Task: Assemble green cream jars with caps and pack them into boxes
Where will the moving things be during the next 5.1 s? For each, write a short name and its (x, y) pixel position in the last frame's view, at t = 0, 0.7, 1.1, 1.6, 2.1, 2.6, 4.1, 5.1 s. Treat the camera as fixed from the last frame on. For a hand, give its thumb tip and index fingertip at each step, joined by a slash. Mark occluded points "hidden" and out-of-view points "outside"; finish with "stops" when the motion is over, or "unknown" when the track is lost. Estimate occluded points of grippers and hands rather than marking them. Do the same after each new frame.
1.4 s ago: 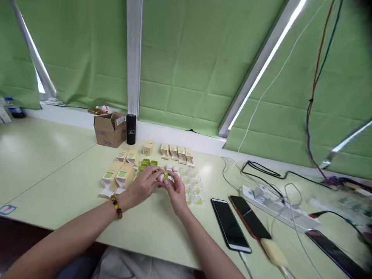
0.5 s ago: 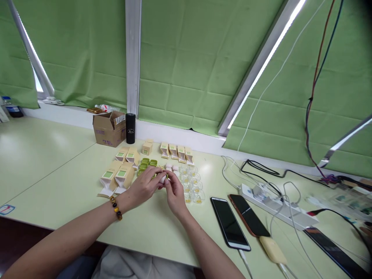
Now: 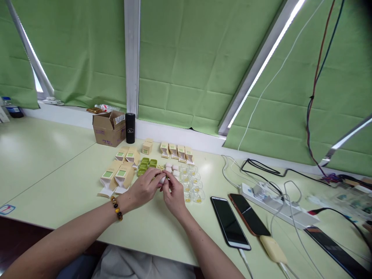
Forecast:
white inner cream cup: (163, 180) (164, 176) (165, 177) (162, 177) (162, 178) (165, 176) (177, 169) (166, 185)
green jar cap: (163, 176) (157, 176) (159, 176) (159, 176) (158, 177) (159, 176) (156, 166) (157, 167)
left hand: (159, 181)/(169, 174) (161, 180)/(165, 168) (164, 182)/(164, 170) (159, 178)/(164, 169) (159, 178)/(164, 171) (161, 180)/(164, 170) (155, 171)/(153, 160) (155, 171)/(154, 161)
right hand: (164, 180)/(161, 170) (169, 175)/(163, 168) (164, 180)/(163, 169) (164, 181)/(161, 169) (164, 180)/(160, 170) (166, 180)/(164, 171) (176, 172)/(180, 164) (169, 187)/(167, 183)

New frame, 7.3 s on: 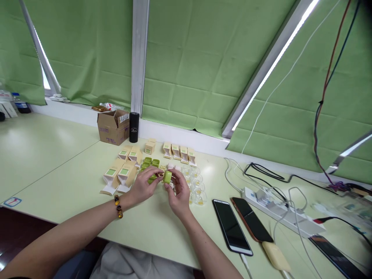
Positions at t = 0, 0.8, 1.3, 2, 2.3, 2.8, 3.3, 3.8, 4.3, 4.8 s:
green jar cap: (167, 177) (166, 179) (168, 179) (166, 178) (165, 180) (166, 180) (167, 180) (167, 178) (159, 167) (152, 160)
left hand: (161, 176)/(163, 173) (160, 176)/(162, 180) (164, 180)/(166, 167) (164, 181)/(167, 171) (161, 181)/(167, 174) (161, 181)/(168, 174) (162, 181)/(168, 173) (162, 180)/(167, 171) (157, 171)/(156, 161) (152, 164)/(151, 156)
right hand: (167, 182)/(170, 170) (165, 184)/(167, 172) (168, 185)/(168, 169) (169, 186)/(170, 172) (172, 182)/(165, 177) (172, 180)/(166, 180) (172, 181)/(167, 184) (172, 182)/(167, 185) (170, 181)/(166, 182) (164, 180)/(162, 183)

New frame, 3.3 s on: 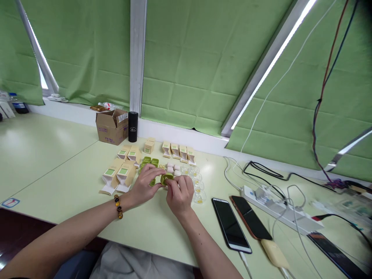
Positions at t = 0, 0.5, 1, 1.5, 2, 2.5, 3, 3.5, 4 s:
green jar cap: (166, 179) (166, 177) (158, 166) (151, 159) (152, 159) (152, 157) (152, 152) (141, 174) (142, 181)
left hand: (161, 180)/(167, 173) (161, 180)/(166, 170) (156, 170)/(155, 160) (151, 163)/(150, 155) (153, 163)/(153, 162) (149, 156)/(152, 160) (153, 156)/(150, 157) (141, 176)/(142, 177) (141, 181)/(139, 186)
right hand: (171, 180)/(166, 183) (171, 181)/(166, 184) (169, 181)/(165, 182) (164, 180)/(161, 182) (163, 176)/(161, 179) (152, 200)/(150, 202) (166, 187)/(160, 184) (162, 186)/(157, 185) (163, 186)/(158, 186)

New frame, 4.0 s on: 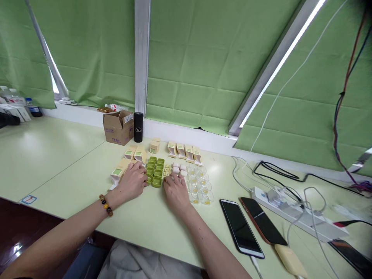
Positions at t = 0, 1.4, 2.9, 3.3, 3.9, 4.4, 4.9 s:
small beige product box: (154, 147) (154, 147) (154, 147) (154, 145) (166, 163) (167, 177) (172, 176)
left hand: (147, 181)/(145, 185) (146, 178)/(145, 180) (156, 147)/(150, 139) (160, 148)/(154, 140) (159, 159)/(161, 150) (164, 168)/(167, 160) (166, 167)/(169, 165)
right hand: (169, 186)/(164, 186) (162, 194)/(160, 194) (153, 204)/(155, 205) (153, 205)/(154, 205) (167, 182)/(170, 171) (164, 186)/(174, 168) (172, 184)/(181, 168)

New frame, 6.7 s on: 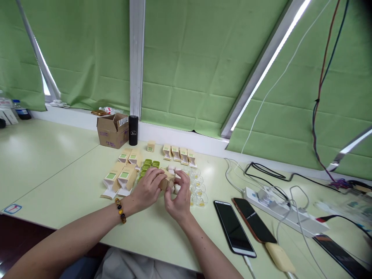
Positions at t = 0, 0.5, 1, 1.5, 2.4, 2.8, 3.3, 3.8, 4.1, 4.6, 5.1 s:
small beige product box: (166, 180) (167, 179) (167, 176) (165, 177) (164, 178) (163, 175) (156, 165) (152, 161) (156, 161) (161, 171) (167, 174)
clear cream jar with green cap: hidden hidden hidden hidden hidden (171, 178) (171, 182) (158, 203) stops
left hand: (156, 185)/(168, 177) (160, 184)/(167, 178) (158, 182)/(168, 175) (157, 181)/(168, 168) (158, 182)/(173, 176) (156, 177)/(168, 168) (152, 171)/(157, 157) (152, 163)/(148, 153) (150, 161)/(153, 160) (156, 167)/(161, 164) (157, 169)/(160, 162)
right hand: (170, 187)/(177, 172) (188, 178)/(190, 168) (182, 184)/(174, 175) (178, 185)/(171, 176) (172, 180)/(172, 183) (176, 177)/(177, 180) (179, 177)/(180, 179) (162, 200)/(160, 199) (164, 188)/(163, 189) (168, 180)/(167, 172) (171, 178)/(169, 173)

